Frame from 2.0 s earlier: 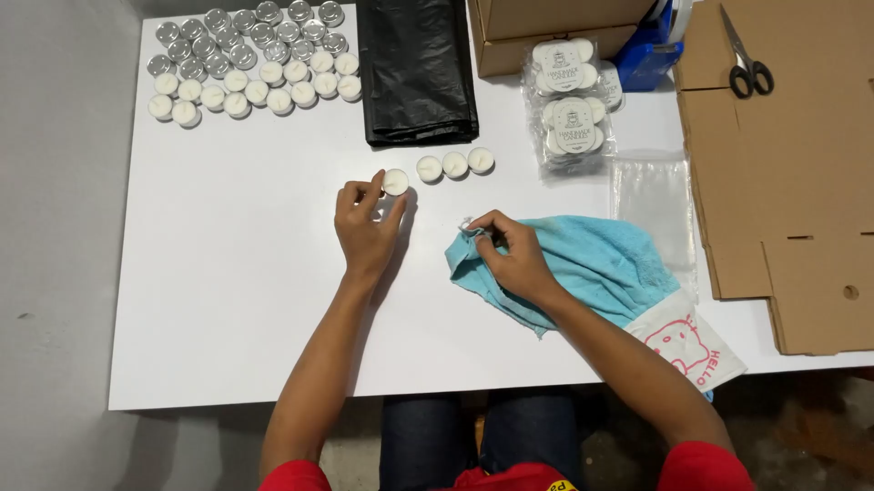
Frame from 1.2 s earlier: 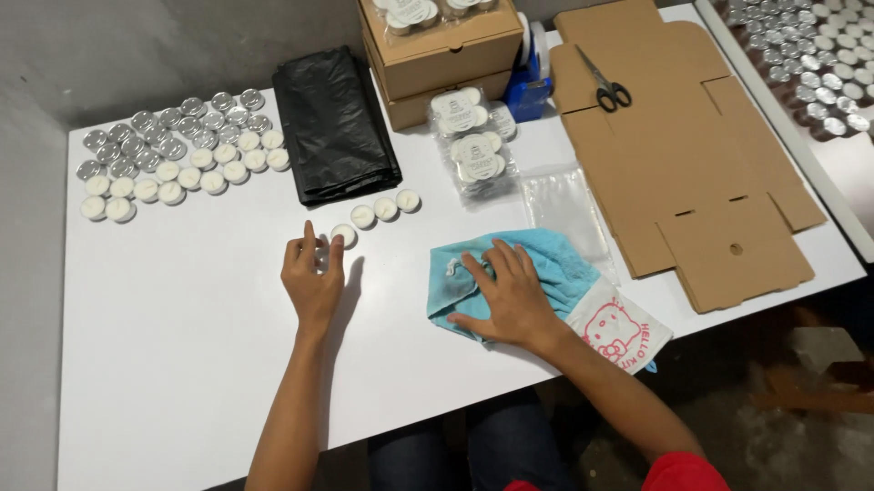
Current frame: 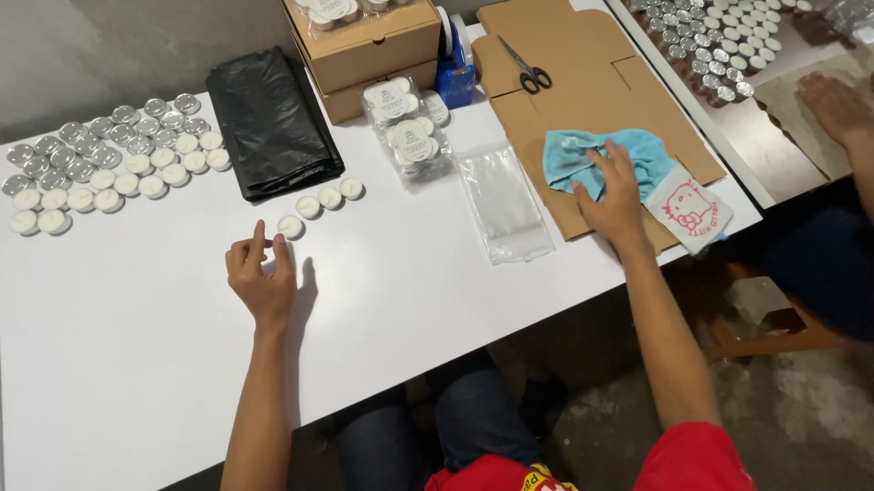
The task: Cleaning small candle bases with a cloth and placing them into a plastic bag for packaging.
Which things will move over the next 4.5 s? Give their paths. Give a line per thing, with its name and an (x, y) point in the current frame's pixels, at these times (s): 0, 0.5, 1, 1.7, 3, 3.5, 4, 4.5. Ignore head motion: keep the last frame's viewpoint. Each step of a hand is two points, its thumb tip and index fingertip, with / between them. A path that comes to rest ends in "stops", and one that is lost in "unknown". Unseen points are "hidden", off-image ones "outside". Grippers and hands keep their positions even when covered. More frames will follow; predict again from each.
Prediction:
clear plastic bag: (503, 205) (503, 205) (500, 200) (499, 204) (554, 295) (397, 246) (315, 238) (322, 235)
left hand: (276, 238)/(262, 222) (386, 267)/(382, 246) (489, 228)/(492, 201) (491, 227)/(489, 205) (480, 223)/(478, 203) (360, 253)/(357, 222) (267, 239)/(269, 221) (291, 235)/(291, 214)
right hand: (578, 181)/(588, 151) (526, 254)/(516, 250) (532, 232)/(523, 239) (522, 238)/(525, 238) (600, 270)/(597, 278) (405, 237)/(407, 242) (334, 218)/(341, 181) (334, 217)/(347, 216)

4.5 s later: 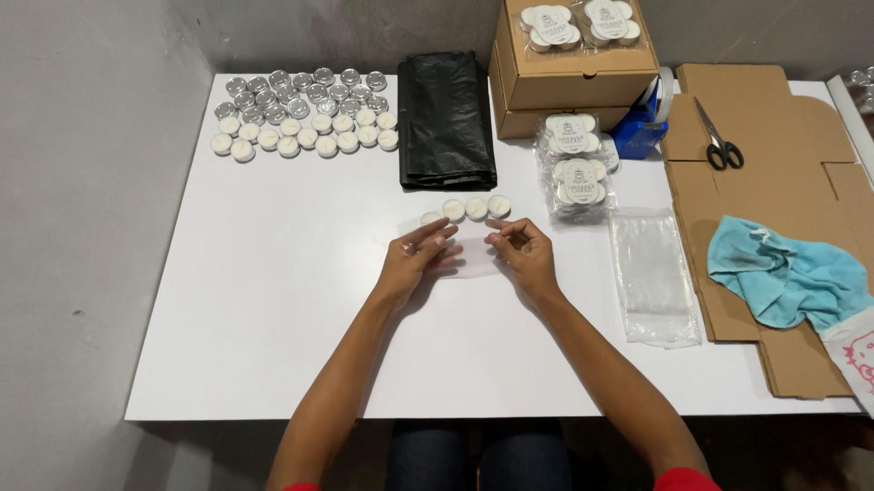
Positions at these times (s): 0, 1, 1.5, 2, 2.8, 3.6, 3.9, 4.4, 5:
white tealight candle: (498, 206) (505, 208) (501, 224) (506, 222) (500, 229) (473, 245) (464, 243) (453, 249) (457, 242)
clear plastic bag: (457, 243) (453, 245) (454, 243) (456, 244) (455, 245) (468, 256) stops
left hand: (446, 240)/(448, 219) (441, 239)/(447, 231) (438, 237)/(445, 229) (438, 237)/(445, 229) (435, 237)/(444, 230) (460, 265)/(462, 244) (459, 265)/(459, 244) (467, 271)/(472, 251) (456, 263)/(460, 245)
right hand: (488, 236)/(499, 238) (500, 220)/(514, 206) (497, 238)/(506, 211) (501, 236)/(513, 210) (497, 242)/(507, 215) (486, 261)/(486, 237) (481, 261)/(477, 245) (491, 258)/(467, 248) (504, 262)/(472, 246)

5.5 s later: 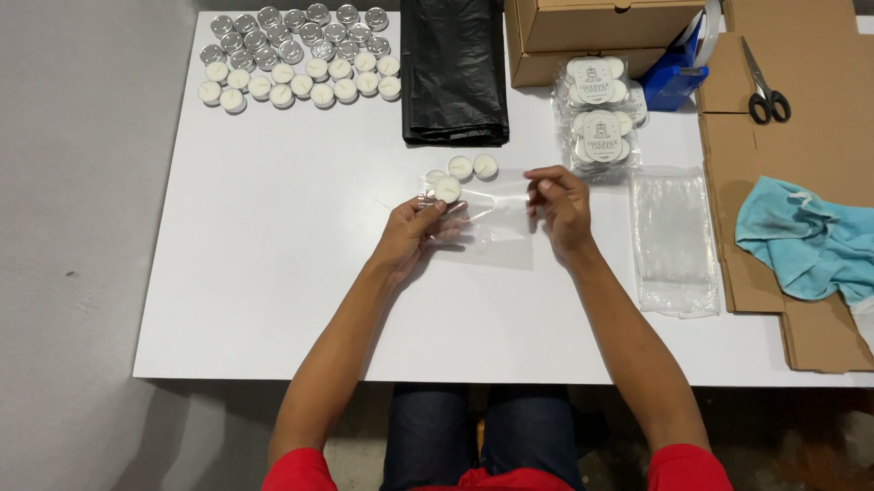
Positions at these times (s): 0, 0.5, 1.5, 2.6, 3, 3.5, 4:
white tealight candle: (460, 168) (460, 168) (460, 168) (460, 168) (460, 168) (496, 152) (501, 174)
white tealight candle: (485, 166) (487, 165) (489, 209) (449, 222) (414, 200) (425, 206) (430, 213)
white tealight candle: (447, 190) (424, 176) (456, 197) (449, 193) (400, 173) (413, 179) (424, 185)
clear plastic bag: (475, 205) (452, 191) (483, 216) (475, 204) (432, 165) (448, 179) (454, 189)
left hand: (446, 205)/(453, 201) (426, 190)/(433, 182) (451, 211)/(460, 197) (445, 209)/(455, 191) (403, 190)/(411, 170) (416, 195)/(422, 177) (424, 203)/(431, 182)
right hand: (542, 182)/(524, 176) (487, 184)/(496, 159) (495, 226)/(483, 189) (505, 207)/(483, 198) (493, 185)/(489, 171) (496, 171)/(504, 143) (502, 195)/(503, 159)

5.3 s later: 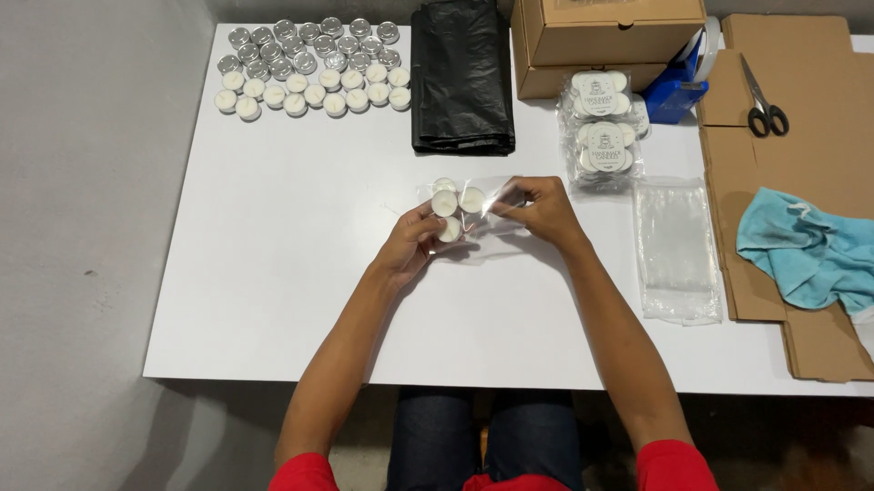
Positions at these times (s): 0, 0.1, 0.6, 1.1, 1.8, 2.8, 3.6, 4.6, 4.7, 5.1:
white tealight candle: (444, 187) (444, 187) (444, 189) (444, 190) (489, 184) (482, 216) (464, 201) (502, 220) stops
white tealight candle: (471, 199) (470, 200) (441, 180) (412, 169) (438, 185) (463, 198) (441, 185) (478, 221) stops
white tealight candle: (449, 229) (448, 230) (429, 217) (406, 205) (422, 216) (448, 229) (449, 222) (500, 239) stops
white tealight candle: (444, 203) (442, 202) (417, 191) (391, 182) (414, 192) (438, 204) (427, 207) (474, 240) stops
clear plastic bag: (477, 214) (475, 213) (453, 194) (423, 176) (445, 196) (472, 208) (448, 184) (489, 217) stops
left hand: (447, 220)/(458, 199) (446, 220)/(458, 198) (407, 185)/(435, 182) (372, 176)/(405, 169) (403, 185)/(437, 176) (439, 204)/(459, 191) (422, 199)/(428, 186) (465, 211)/(477, 196) (465, 214)/(478, 198) (479, 223)/(482, 200)
right hand: (487, 210)/(495, 203) (487, 211)/(495, 204) (522, 166)/(512, 165) (446, 204)/(456, 189) (495, 203)/(492, 170) (501, 222)/(501, 214) (484, 184)/(476, 183) (508, 198)/(504, 198) stops

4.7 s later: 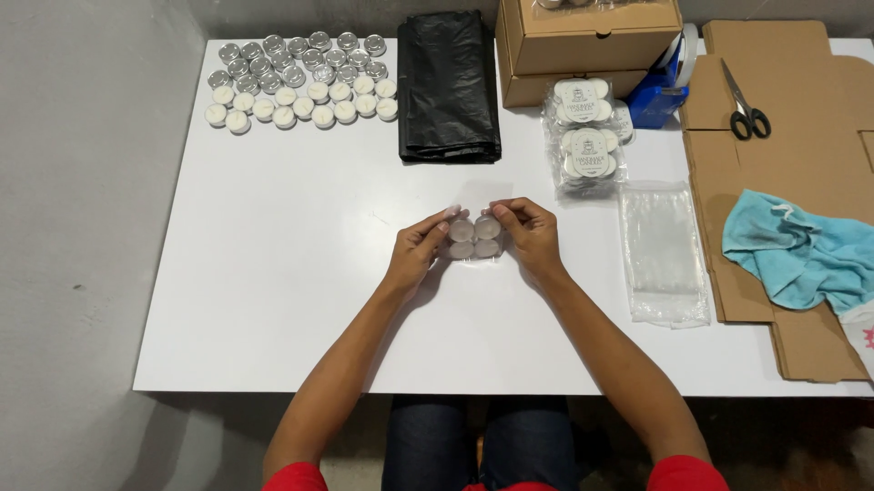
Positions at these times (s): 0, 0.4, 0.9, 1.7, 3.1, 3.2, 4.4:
white printed label card: (623, 121) (623, 121) (623, 121) (623, 121) (639, 112) (663, 104) (472, 192)
left hand: (449, 223)/(462, 207) (463, 232)/(467, 209) (454, 225)/(468, 219) (443, 219)/(462, 210) (443, 221)/(457, 208) (443, 220)/(457, 208) (463, 251)/(466, 208)
right hand: (494, 206)/(490, 208) (491, 208)/(487, 211) (493, 214)/(488, 214) (489, 216)/(485, 216) (649, 127)/(655, 124) (668, 121)/(681, 115) (488, 175)/(476, 171)

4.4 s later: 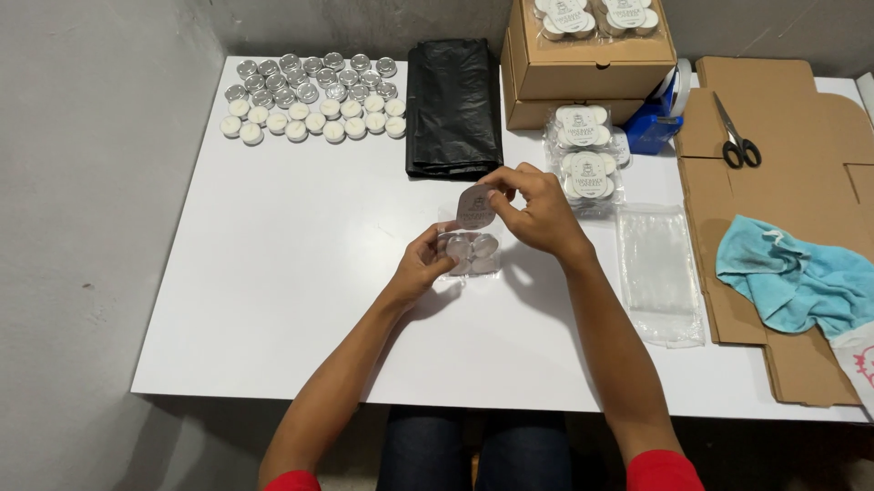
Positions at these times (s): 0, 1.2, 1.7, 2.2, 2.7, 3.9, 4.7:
white printed label card: (477, 207) (467, 240) (470, 248) stops
left hand: (466, 264)/(470, 223) (457, 265)/(466, 232) (456, 266)/(468, 229) (458, 267)/(469, 228) (451, 271)/(466, 229) (450, 267)/(466, 226) (453, 237)/(471, 224)
right hand: (493, 192)/(481, 187) (484, 224)/(473, 219) (492, 229)/(484, 231) (479, 228)/(475, 228) (479, 245)/(476, 246) (506, 186)/(508, 177) (497, 240)/(493, 233)

